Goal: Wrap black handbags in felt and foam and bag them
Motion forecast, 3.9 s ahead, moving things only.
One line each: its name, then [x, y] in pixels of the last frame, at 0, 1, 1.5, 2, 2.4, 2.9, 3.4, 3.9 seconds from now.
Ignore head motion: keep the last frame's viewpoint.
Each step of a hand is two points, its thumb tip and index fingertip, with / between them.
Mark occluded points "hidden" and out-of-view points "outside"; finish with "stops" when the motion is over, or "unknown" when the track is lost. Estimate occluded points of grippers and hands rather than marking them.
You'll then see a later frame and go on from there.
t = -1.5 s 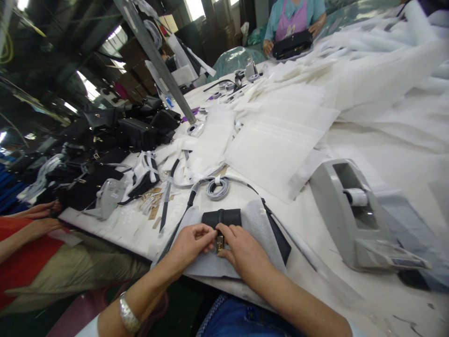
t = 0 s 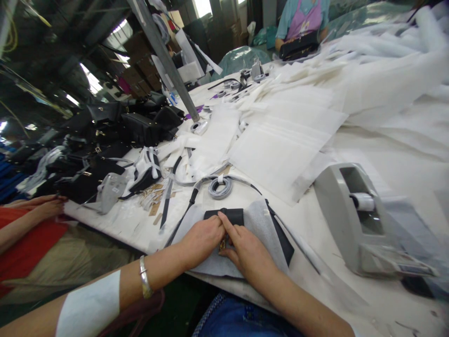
left hand: [220, 233]/[225, 233] [221, 237]/[226, 238] [216, 243]/[218, 247] [210, 260]/[213, 263] [197, 287]/[202, 290] [159, 306]/[170, 292] [150, 299]/[158, 300] [144, 305]/[144, 290]
right hand: [225, 253]/[219, 215] [224, 253]/[220, 214] [223, 251]/[219, 223] [223, 244]/[217, 235] [224, 242]/[217, 233] [220, 245]/[216, 234] [220, 246]/[219, 233] [217, 246]/[216, 234]

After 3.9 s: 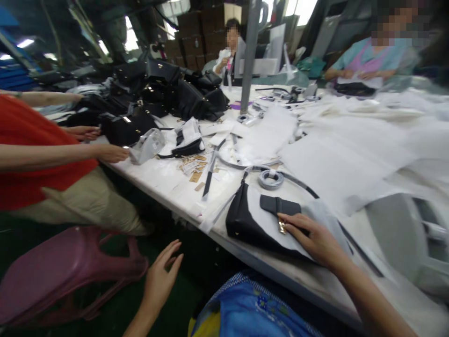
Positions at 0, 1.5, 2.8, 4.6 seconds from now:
left hand: [186, 257]/[182, 244] [272, 228]/[273, 229] [265, 233]/[283, 234] unknown
right hand: [285, 225]/[277, 216] [281, 227]/[274, 217] [280, 228]/[276, 229] [315, 173]/[307, 166]

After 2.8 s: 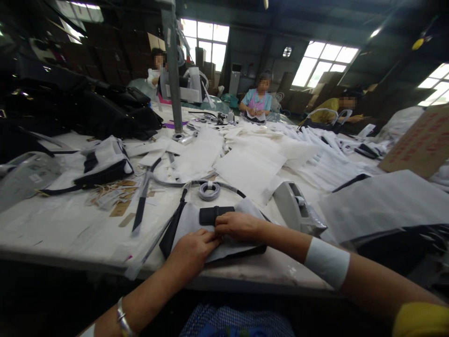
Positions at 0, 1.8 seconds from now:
right hand: [221, 235]/[219, 238] [237, 179]/[232, 175]

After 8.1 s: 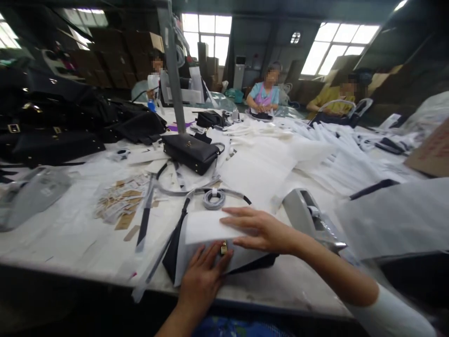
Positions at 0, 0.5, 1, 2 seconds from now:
folded white foam strip: [216, 226] [221, 230] [222, 243] [222, 246]
left hand: [215, 269]/[231, 252] [217, 269]/[230, 251] [210, 271]/[219, 257] [205, 270]/[216, 262]
right hand: [236, 243]/[222, 221] [237, 247]/[226, 230] [233, 263]/[223, 249] [227, 263]/[219, 258]

